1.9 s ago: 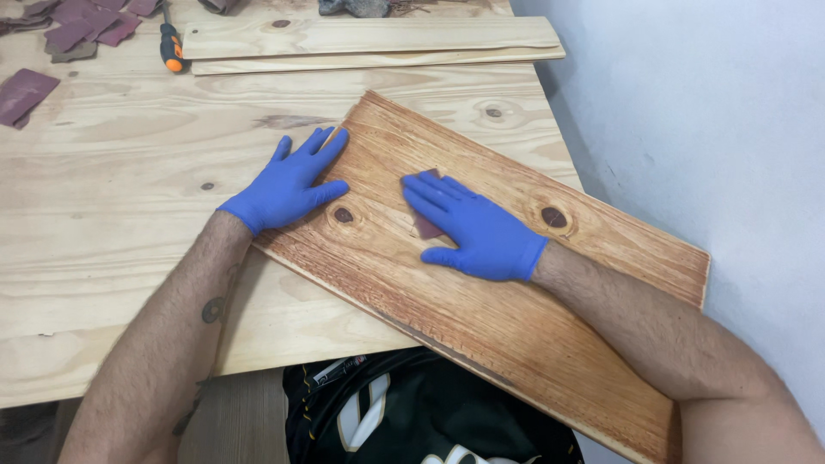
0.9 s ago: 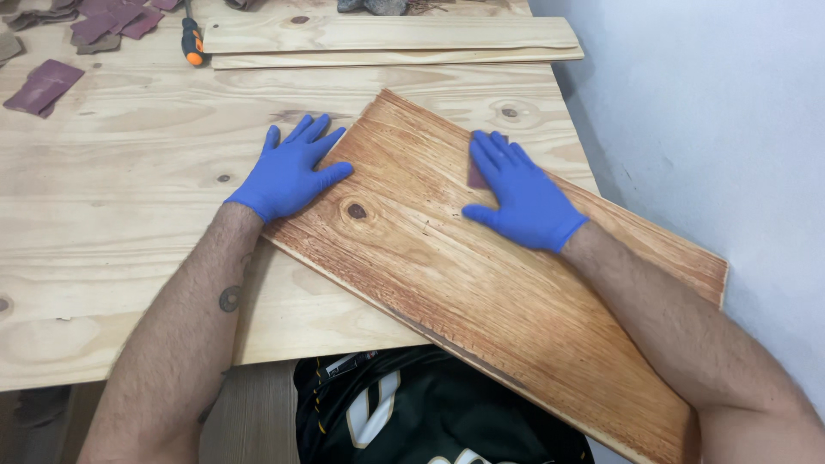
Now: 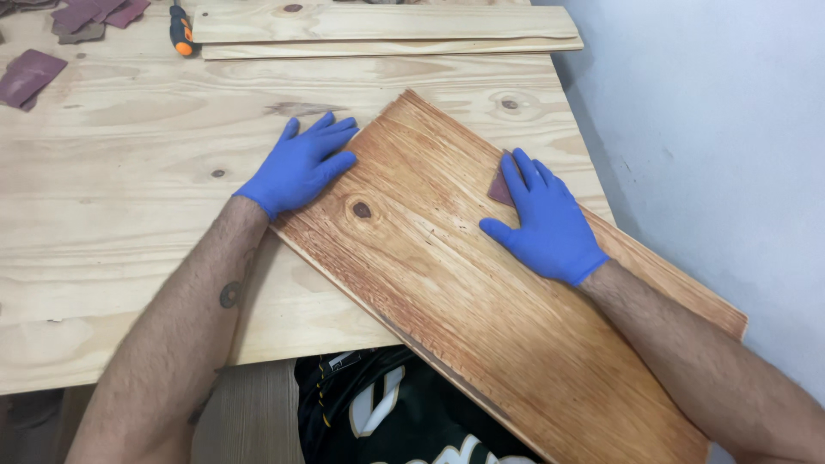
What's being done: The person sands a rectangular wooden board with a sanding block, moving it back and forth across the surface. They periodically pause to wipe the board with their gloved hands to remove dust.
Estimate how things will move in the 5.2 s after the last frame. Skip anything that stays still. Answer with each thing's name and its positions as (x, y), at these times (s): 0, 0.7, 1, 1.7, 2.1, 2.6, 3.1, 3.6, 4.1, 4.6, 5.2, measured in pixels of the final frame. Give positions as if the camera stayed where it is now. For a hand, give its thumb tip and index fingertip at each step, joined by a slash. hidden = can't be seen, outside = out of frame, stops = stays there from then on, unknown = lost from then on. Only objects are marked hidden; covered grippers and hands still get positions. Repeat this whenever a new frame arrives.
stained rectangular wooden board: (500, 271) (491, 257) (489, 246) (491, 261) (484, 261) (488, 264) (501, 275) (506, 277) (507, 277) stops
maroon sandpaper piece: (513, 182) (500, 151) (414, 252) (486, 149) (402, 259) (396, 293) (398, 297) (404, 298) (401, 221) (411, 150) (366, 194)
left hand: (359, 154)/(365, 130) (352, 151)/(369, 119) (356, 145)/(381, 105) (340, 151)/(371, 127) (344, 152)/(366, 131) (348, 150)/(368, 140) (364, 144)/(383, 138) (363, 144)/(381, 145) (362, 151)/(373, 154) (359, 119)/(380, 146) (360, 115)/(381, 148)
right hand: (478, 222)/(503, 157) (456, 215)/(471, 140) (413, 327)/(391, 239) (447, 209)/(462, 129) (403, 334)/(377, 245) (409, 370)/(375, 277) (405, 377)/(380, 273) (404, 388)/(380, 283) (374, 301)/(384, 196) (364, 210)/(394, 131) (343, 261)/(353, 172)

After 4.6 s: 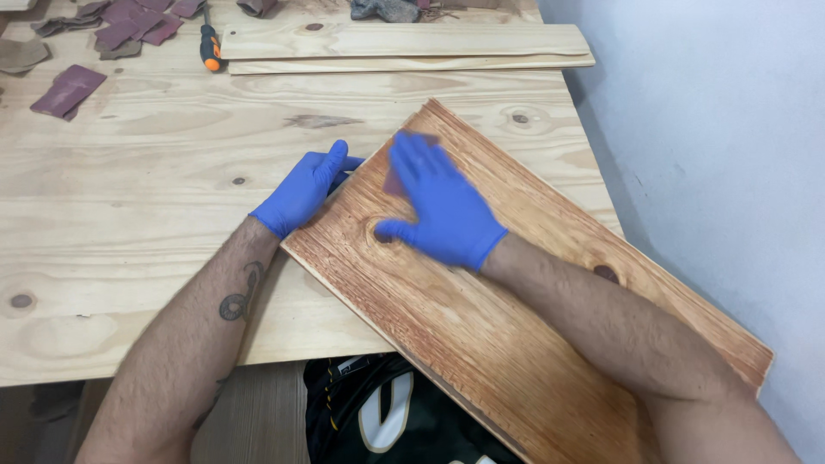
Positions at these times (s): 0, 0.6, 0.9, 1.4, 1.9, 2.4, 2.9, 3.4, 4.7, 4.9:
stained rectangular wooden board: (513, 286) (517, 289) (519, 289) (521, 292) (513, 286) (505, 276) (512, 267) (506, 258) (468, 288) (484, 295)
maroon sandpaper piece: (411, 165) (370, 210) (434, 128) (393, 172) (393, 174) (445, 170) (489, 196) (482, 237) (451, 254) (463, 248)
left hand: (360, 138)/(381, 163) (361, 134)/(381, 165) (361, 136)/(379, 170) (343, 124)/(377, 167) (349, 130)/(376, 162) (376, 174)/(374, 166) (371, 166)/(382, 168) (370, 159)/(380, 172) (337, 189)/(335, 200) (354, 199)/(359, 213)
right hand: (369, 226)/(394, 148) (350, 277)/(356, 190) (388, 167)/(417, 112) (348, 243)/(366, 165) (353, 242)/(365, 169) (414, 231)/(421, 167) (469, 269)/(461, 191) (468, 324)/(454, 239) (457, 323)/(425, 255) (464, 316)/(434, 246)

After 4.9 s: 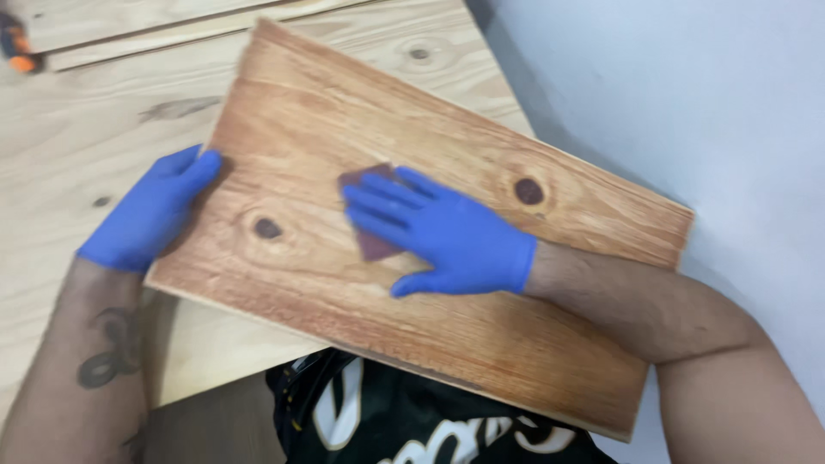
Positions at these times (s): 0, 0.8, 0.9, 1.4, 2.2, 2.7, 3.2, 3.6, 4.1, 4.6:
stained rectangular wooden board: (419, 235) (401, 222) (383, 219) (377, 240) (433, 216) (419, 213) (411, 208) (409, 213) (420, 211) (415, 205)
maroon sandpaper piece: (376, 213) (312, 291) (305, 290) (311, 299) (392, 178) (452, 195) (443, 198) (404, 316) (402, 230) (406, 273)
left hand: (222, 160)/(241, 170) (206, 131)/(209, 148) (194, 128)/(200, 138) (197, 174)/(206, 182) (217, 120)/(181, 164) (206, 117)/(203, 154) (202, 122)/(211, 151) (203, 125)/(207, 157) (191, 106)/(183, 168) (189, 100)/(179, 159)
right hand: (390, 302)/(341, 214) (352, 379)/(286, 305) (349, 382)/(280, 308) (356, 403)/(289, 325) (395, 277)/(344, 168) (455, 296)/(422, 190) (451, 298)/(411, 198) (457, 404)/(380, 308) (421, 330)/(371, 233) (441, 368)/(374, 264)

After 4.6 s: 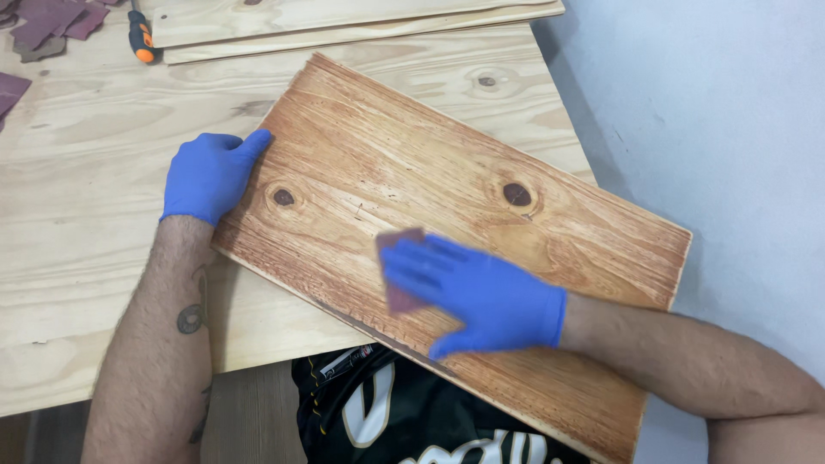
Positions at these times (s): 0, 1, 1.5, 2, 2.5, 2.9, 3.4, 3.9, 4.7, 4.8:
stained rectangular wooden board: (433, 236) (415, 236) (398, 234) (401, 233) (401, 234) (410, 238) (420, 238) (441, 242) stops
maroon sandpaper piece: (406, 271) (600, 357) (614, 373) (606, 345) (601, 299) (539, 342) (535, 285) (502, 180) (358, 242) (354, 185)
left hand: (264, 132)/(247, 176) (256, 139)/(228, 182) (241, 141)/(223, 177) (241, 140)/(221, 177) (241, 141)/(221, 180) (252, 140)/(218, 182) (262, 142)/(230, 186) (271, 140)/(241, 183) (259, 151)/(257, 174) (265, 145)/(262, 163)
right hand: (426, 359)/(381, 263) (637, 407)/(571, 370) (670, 434)/(584, 383) (660, 402)/(585, 370) (631, 364)/(574, 323) (596, 411)/(524, 361) (577, 358)/(513, 297) (502, 280)/(467, 208) (359, 327)/(328, 245) (352, 278)/(327, 198)

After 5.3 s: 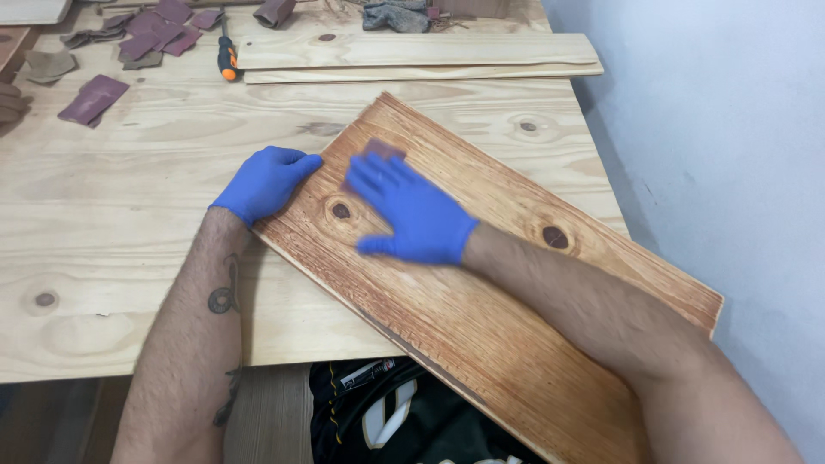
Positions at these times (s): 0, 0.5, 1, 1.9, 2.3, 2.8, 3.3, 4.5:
maroon sandpaper piece: (375, 169) (408, 145) (362, 272) (485, 193) (426, 265) (426, 257) (407, 298) (391, 158)
left hand: (326, 157)/(320, 167) (324, 156)/(316, 168) (325, 158)/(321, 170) (326, 156)/(319, 167) (326, 156)/(318, 168) (324, 156)/(317, 167) (317, 158)/(313, 179) (307, 129)/(315, 166)
right hand: (348, 250)/(347, 172) (383, 207)/(375, 151) (372, 352)/(339, 280) (474, 267)/(451, 210) (445, 361)/(401, 276) (439, 354)/(403, 267) (436, 380)/(385, 301) (359, 226)/(364, 165)

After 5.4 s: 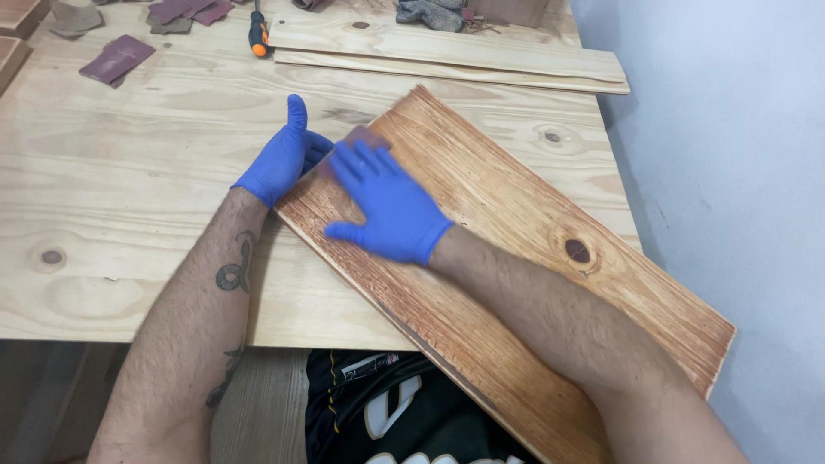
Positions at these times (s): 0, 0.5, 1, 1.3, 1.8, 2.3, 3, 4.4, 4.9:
stained rectangular wooden board: (494, 271) (495, 272) (497, 274) (497, 273) (497, 272) (497, 273) (462, 261) (486, 243) hidden
maroon sandpaper piece: (357, 155) (421, 115) (425, 154) (426, 260) (449, 285) (462, 260) (634, 332) hidden hidden
left hand: (300, 94)/(345, 155) (295, 93)/(345, 154) (325, 107)/(345, 157) (348, 132)/(340, 156) (344, 129)/(339, 156) (372, 151)/(341, 169) (321, 120)/(295, 154) (523, 266)/(520, 201) unknown
right hand: (317, 231)/(333, 157) (370, 157)/(394, 108) (403, 215)/(393, 162) (433, 352)/(400, 267) (461, 378)/(433, 288) (464, 343)/(445, 261) (605, 410)/(605, 333) (536, 279)/(574, 225) (564, 245)/(594, 195)

